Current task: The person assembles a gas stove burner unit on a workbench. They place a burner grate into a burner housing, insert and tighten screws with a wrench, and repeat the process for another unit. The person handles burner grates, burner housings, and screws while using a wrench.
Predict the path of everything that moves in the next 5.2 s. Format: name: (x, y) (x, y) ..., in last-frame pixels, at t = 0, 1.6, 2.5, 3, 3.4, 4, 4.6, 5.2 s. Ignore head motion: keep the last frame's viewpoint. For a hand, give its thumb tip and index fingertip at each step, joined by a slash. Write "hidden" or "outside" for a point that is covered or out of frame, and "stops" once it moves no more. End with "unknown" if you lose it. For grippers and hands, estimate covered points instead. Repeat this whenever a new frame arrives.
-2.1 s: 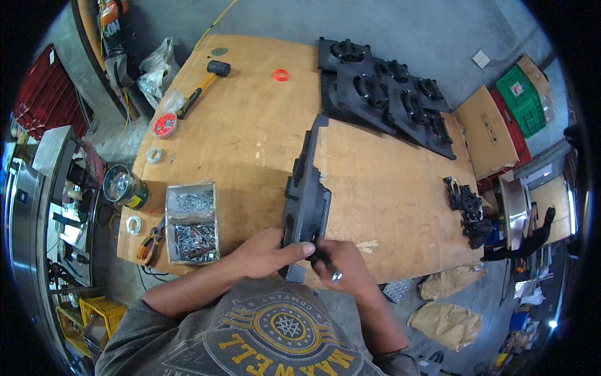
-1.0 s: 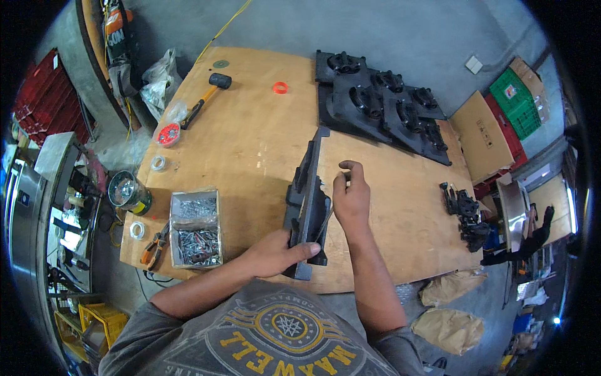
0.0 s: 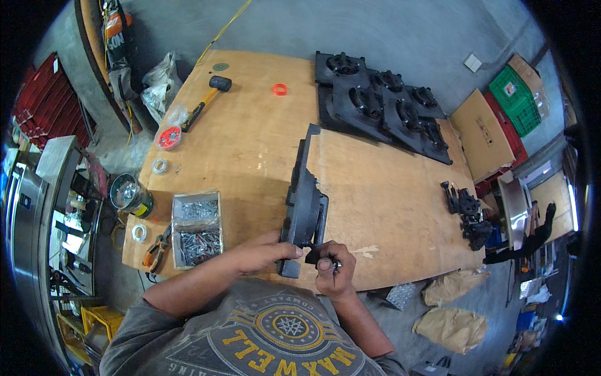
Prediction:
black square burner housing with burner fitted: (303, 201) (306, 203) (303, 213) (320, 229) (310, 214) (331, 219) (360, 217) (361, 216)
silver wrench: (327, 260) (320, 196) (342, 219) (375, 220) (387, 211) (391, 221) (404, 211) (376, 192)
left hand: (301, 247)/(306, 247) (309, 258)/(305, 251) (244, 212)/(233, 191) (319, 198)/(319, 172) (303, 204)/(313, 183) (338, 211)/(333, 203) (374, 207)/(360, 200) (376, 207)/(364, 200)
right hand: (320, 263)/(320, 255) (332, 189)/(326, 184) (311, 231)/(322, 226) (346, 250)/(346, 246) (355, 234)/(356, 232) (403, 197)/(398, 192) (412, 196)/(406, 191) (389, 156)/(378, 164)

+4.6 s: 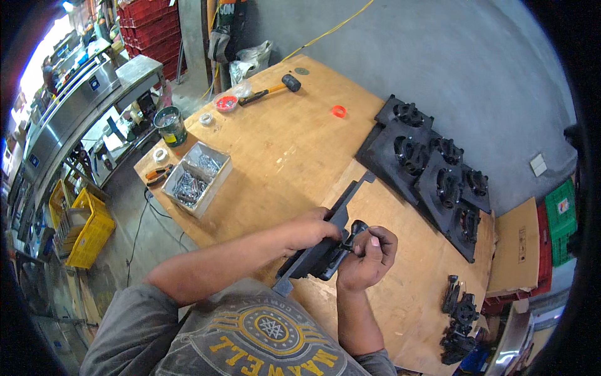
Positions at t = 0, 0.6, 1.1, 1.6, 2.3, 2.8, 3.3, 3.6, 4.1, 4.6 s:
silver wrench: (360, 249) (359, 229) (368, 252) (340, 266) (360, 250) (368, 225) (363, 226) (359, 236) (362, 217) (358, 221)
left hand: (340, 235)/(337, 226) (341, 236)/(340, 228) (341, 236)/(339, 228) (338, 232)/(337, 226) (340, 234)/(339, 227) (340, 233)/(339, 227) (336, 231)/(336, 225) (336, 231)/(338, 225) (329, 225)/(330, 222) (328, 226)/(329, 223)
right hand: (375, 238)/(373, 230) (391, 201)/(376, 203) (394, 258)/(358, 250) (337, 283)/(321, 264) (387, 256)/(354, 246) (399, 210)/(376, 212) (389, 208)/(374, 208) (378, 240)/(354, 231) (389, 201)/(370, 203) (378, 213)/(355, 212)

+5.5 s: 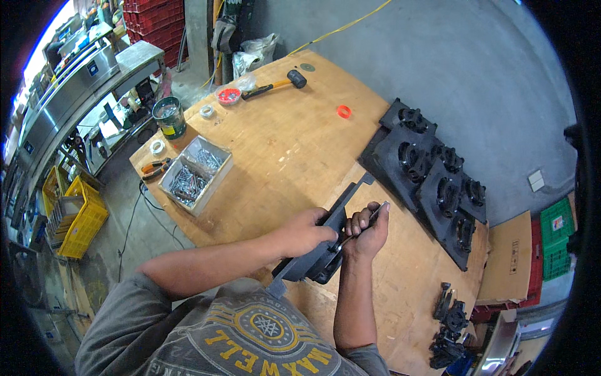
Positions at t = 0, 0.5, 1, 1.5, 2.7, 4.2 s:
silver wrench: (362, 227) (351, 251) (358, 223) (351, 249) (351, 256) hidden
left hand: (333, 235)/(333, 229) (333, 236)/(335, 230) (330, 234)/(332, 228) (330, 234)/(333, 225) (328, 233)/(332, 224) (355, 251)/(354, 184)
right hand: (391, 206)/(372, 207) (355, 256)/(347, 238) (387, 200)/(369, 200) (358, 251)/(349, 237) (350, 263)/(344, 242) (349, 245)/(370, 182)

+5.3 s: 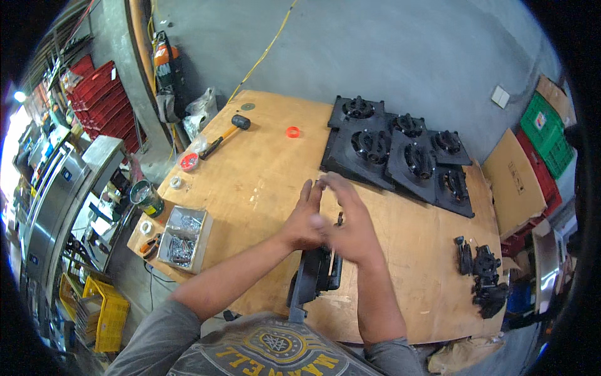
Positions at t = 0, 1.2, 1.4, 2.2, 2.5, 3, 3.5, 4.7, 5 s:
black square burner housing with burner fitted: (314, 258) (333, 254) (323, 241) (297, 249) (411, 239) (475, 190) (449, 187) (463, 191) (463, 191)
left hand: (342, 230)/(330, 184) (335, 239)/(319, 204) (331, 248)/(305, 204) (284, 217)/(293, 188) (238, 216)/(239, 208) (228, 316)/(225, 312) (209, 373)/(208, 371) (266, 293)/(264, 287) (270, 293)/(267, 287)
right hand: (317, 210)/(328, 180) (365, 195)/(373, 183) (351, 231)/(361, 221) (348, 254)/(345, 244) (454, 238)/(461, 224) (488, 189)/(494, 195) (461, 185)/(467, 189) unknown

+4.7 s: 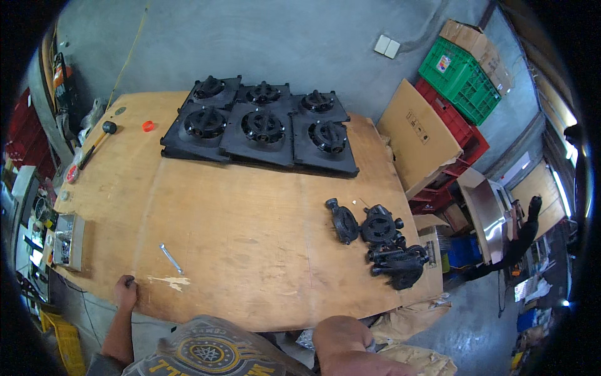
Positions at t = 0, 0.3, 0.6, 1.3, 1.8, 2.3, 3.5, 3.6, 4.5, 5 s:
round black burner with inlet pipe: (344, 223) (344, 223) (344, 223) (207, 229) (134, 227) hidden hidden hidden hidden hidden
left hand: (131, 283)/(131, 278) (134, 283)/(132, 278) (124, 299)/(124, 295) (159, 359)/(159, 359) (138, 373)/(140, 374) (157, 374)/(162, 375) outside outside unknown

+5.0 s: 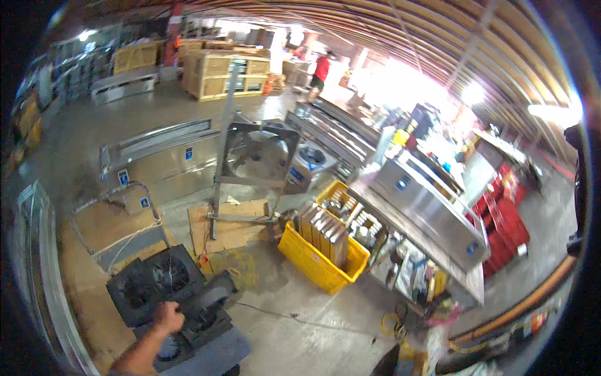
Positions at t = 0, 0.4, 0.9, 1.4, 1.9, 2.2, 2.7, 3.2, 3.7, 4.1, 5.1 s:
black square burner housing with open center: (205, 303) outside hidden hidden hidden hidden hidden hidden hidden hidden hidden
left hand: (179, 313)/(178, 308) outside unknown

